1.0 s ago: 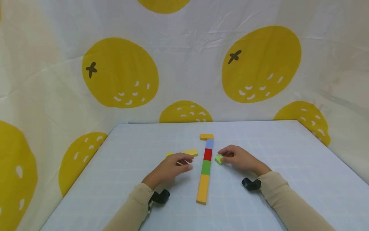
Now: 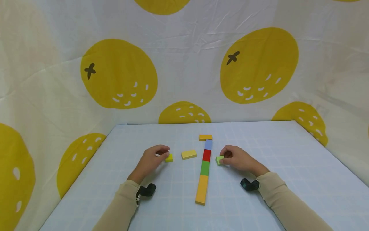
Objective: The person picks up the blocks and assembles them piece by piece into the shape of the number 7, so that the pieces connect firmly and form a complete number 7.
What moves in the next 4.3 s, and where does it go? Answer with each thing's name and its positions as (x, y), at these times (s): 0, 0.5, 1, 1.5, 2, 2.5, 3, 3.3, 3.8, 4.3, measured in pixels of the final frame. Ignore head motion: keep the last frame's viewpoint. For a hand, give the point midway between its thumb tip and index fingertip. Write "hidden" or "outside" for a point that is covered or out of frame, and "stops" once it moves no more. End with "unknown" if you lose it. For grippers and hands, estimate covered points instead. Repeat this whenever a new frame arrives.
small bright yellow cube: (169, 158) (169, 158) (169, 157) (169, 157) (170, 155) (170, 156) (176, 150) (181, 148) (184, 144) (186, 143)
left hand: (168, 153) (168, 157) (169, 157) (169, 158) (169, 156) (169, 156) (176, 150) (180, 148) (184, 144) (186, 143)

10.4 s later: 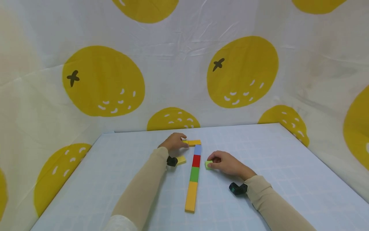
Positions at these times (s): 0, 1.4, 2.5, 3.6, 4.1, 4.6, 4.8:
pale yellow rectangular block: (180, 160) (180, 160) (178, 160) (178, 158) (177, 155) (176, 153) (175, 152)

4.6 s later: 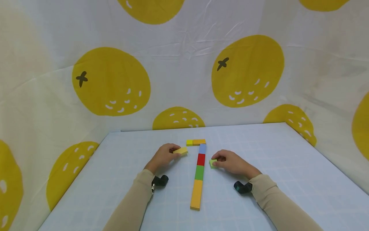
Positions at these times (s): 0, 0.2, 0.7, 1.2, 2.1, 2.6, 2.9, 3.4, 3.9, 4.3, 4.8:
pale yellow rectangular block: (180, 151) (180, 151) (179, 147) (179, 145) stops
left hand: (180, 153) (179, 152) (178, 148) (178, 146) (178, 144) stops

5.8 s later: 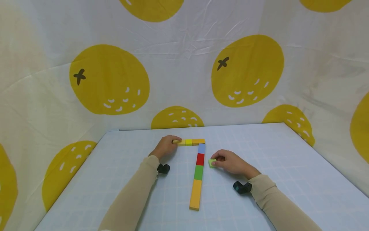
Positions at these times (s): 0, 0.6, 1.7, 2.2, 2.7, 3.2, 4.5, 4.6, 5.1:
small light green cube: (213, 163) (214, 164) (214, 163) (215, 162) (211, 154) (198, 150) (184, 140) (181, 140) (177, 139)
left hand: (177, 144) (175, 150) (194, 184) (198, 190) stops
right hand: (212, 163) (213, 164) (212, 164) (213, 161) (208, 153) (195, 150) (180, 140) (179, 140) (175, 137)

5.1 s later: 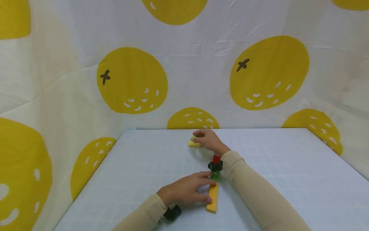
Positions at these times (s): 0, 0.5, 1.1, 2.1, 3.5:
small light green cube: (194, 139) (190, 137) (186, 140) (186, 143) (186, 144)
right hand: (192, 138) (188, 137) (184, 139) (184, 142) (194, 136)

